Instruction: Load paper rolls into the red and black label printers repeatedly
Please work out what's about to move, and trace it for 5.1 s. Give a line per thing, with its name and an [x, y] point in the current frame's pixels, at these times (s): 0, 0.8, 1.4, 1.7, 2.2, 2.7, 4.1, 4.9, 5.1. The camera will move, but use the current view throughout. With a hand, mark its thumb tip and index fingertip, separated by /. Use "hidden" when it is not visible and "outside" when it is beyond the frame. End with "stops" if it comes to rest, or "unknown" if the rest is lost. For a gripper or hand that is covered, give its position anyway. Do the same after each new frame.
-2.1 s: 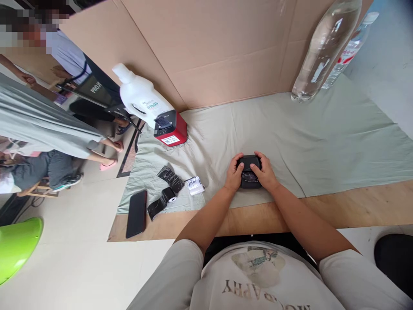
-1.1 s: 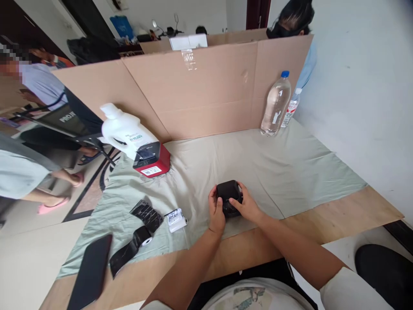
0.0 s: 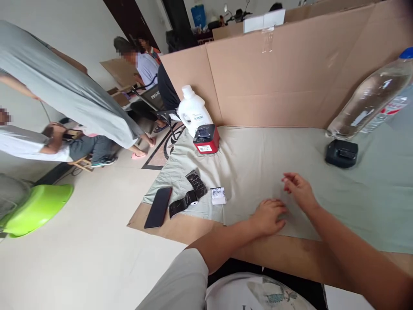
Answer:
red label printer: [206, 139] [238, 155] [275, 173] [274, 179] stops
black paper roll with white streaks: hidden hidden hidden hidden hidden hidden [284, 182] [211, 194] [216, 190]
right hand: [286, 179]/[285, 176] [271, 193]/[266, 194] [287, 190]/[290, 173] [295, 187]/[287, 173] [294, 188]/[287, 174] [277, 189]/[282, 180] [294, 187]/[286, 175] stops

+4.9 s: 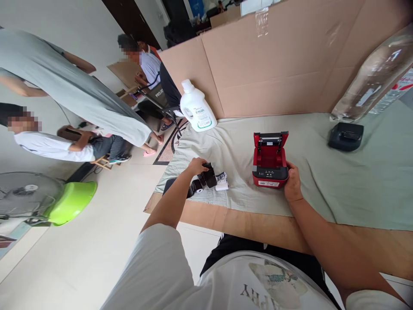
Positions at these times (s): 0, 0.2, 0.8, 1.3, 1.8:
black paper roll: [203, 167] [203, 165] [206, 153] [271, 165] [273, 163]
left hand: [209, 170]/[208, 165] [206, 167]/[203, 162] [207, 161]/[207, 155] [270, 164]/[270, 159] [268, 165]/[271, 158]

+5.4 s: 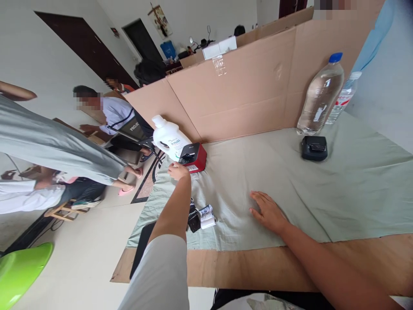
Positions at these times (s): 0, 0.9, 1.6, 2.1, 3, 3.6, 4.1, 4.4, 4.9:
black label printer: [314, 148] [308, 144] [261, 182] [252, 199] [254, 198] [257, 200] [257, 210] [256, 211] [257, 214]
left hand: [193, 156]/[190, 155] [255, 199]/[257, 200] [243, 191]/[249, 183] [238, 189]/[245, 182] [243, 191]/[247, 183] [245, 191]/[247, 184] [244, 191]/[250, 192] [245, 194]/[242, 188] [257, 208]/[258, 206]
right hand: [251, 208]/[247, 195] [294, 149]/[305, 138] [260, 192]/[267, 169] [257, 195]/[264, 179] [253, 201]/[266, 177] [263, 194]/[263, 181] [265, 188]/[267, 194] [262, 195]/[260, 195] [264, 196]/[260, 198]

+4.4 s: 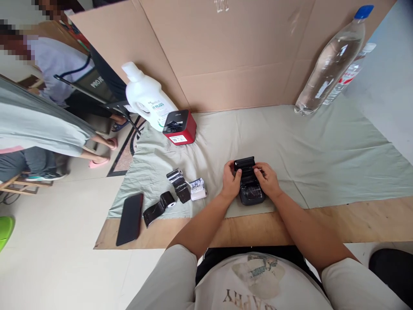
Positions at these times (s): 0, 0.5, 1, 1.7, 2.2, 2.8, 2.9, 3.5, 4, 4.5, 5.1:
white paper roll with blue print: [198, 189] [198, 189] [198, 189] [198, 189] [198, 189] [202, 185] [212, 182] [249, 179] stops
black paper roll with bluish-white end: [248, 178] [251, 180] [253, 181] [207, 207] [182, 217] stops
left hand: [239, 167]/[235, 162] [249, 181]/[249, 180] [251, 183]/[252, 181] [209, 200]/[216, 192] [194, 186]/[195, 179] [202, 181]/[202, 181] [211, 176]/[211, 177] [244, 175]/[247, 173] [245, 177]/[247, 174] [242, 178]/[243, 175] [240, 184]/[248, 180]
right hand: [255, 169]/[252, 170] [257, 170]/[252, 173] [260, 170]/[252, 173] [259, 170]/[252, 172] [258, 170]/[252, 172] [256, 171]/[252, 172] [257, 171]/[252, 172] [257, 171]/[252, 173] [256, 172]/[252, 172] [255, 179]/[251, 171] [257, 177]/[252, 171]

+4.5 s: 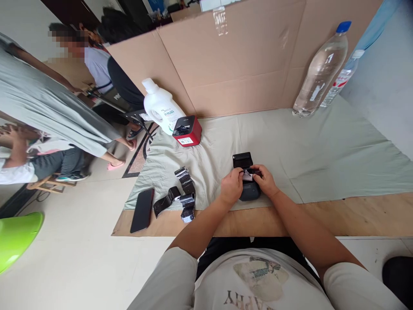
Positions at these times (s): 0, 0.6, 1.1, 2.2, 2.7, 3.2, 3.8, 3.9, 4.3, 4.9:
black label printer: [247, 180] [246, 180] [247, 180] [246, 179] [248, 182] [248, 183] [244, 186] [242, 186] [293, 132] [306, 130]
left hand: [240, 173]/[242, 171] [240, 179]/[246, 175] [246, 177]/[247, 174] [249, 192]/[252, 189] [249, 194]/[249, 191] [241, 178]/[238, 168] [238, 182]/[233, 169] [238, 182]/[233, 169] [242, 183]/[243, 182] [243, 189]/[246, 187]
right hand: [254, 175]/[250, 168] [255, 173]/[251, 168] [257, 169]/[252, 167] [256, 163]/[255, 155] [247, 173]/[247, 169] [247, 176]/[249, 165] [241, 184]/[248, 169] [240, 186]/[247, 170] [295, 123]/[295, 125] [307, 122]/[312, 119]

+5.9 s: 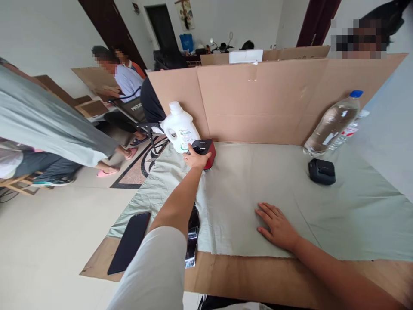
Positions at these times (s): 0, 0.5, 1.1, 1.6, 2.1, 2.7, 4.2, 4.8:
red label printer: [204, 153] [261, 190] [264, 202] [265, 203] [267, 202] [266, 200] stops
black paper roll with long tail: [166, 232] [166, 232] [166, 232] [166, 232] [166, 232] [166, 232] [166, 232] [273, 224]
black paper roll: hidden hidden hidden hidden hidden [268, 200] [191, 204] hidden
left hand: [211, 154]/[188, 144] [267, 199]/[243, 171] [275, 234]/[255, 210] [252, 205]/[252, 186] [258, 207]/[246, 181] [268, 195]/[271, 193] [191, 202]/[193, 192] [273, 224]/[274, 211]
right hand: [259, 230]/[253, 214] [277, 223]/[277, 202] [284, 224]/[280, 203] [276, 218]/[272, 208] [271, 222]/[272, 215] [278, 225]/[280, 208] [276, 223]/[277, 211] [273, 225]/[278, 210]

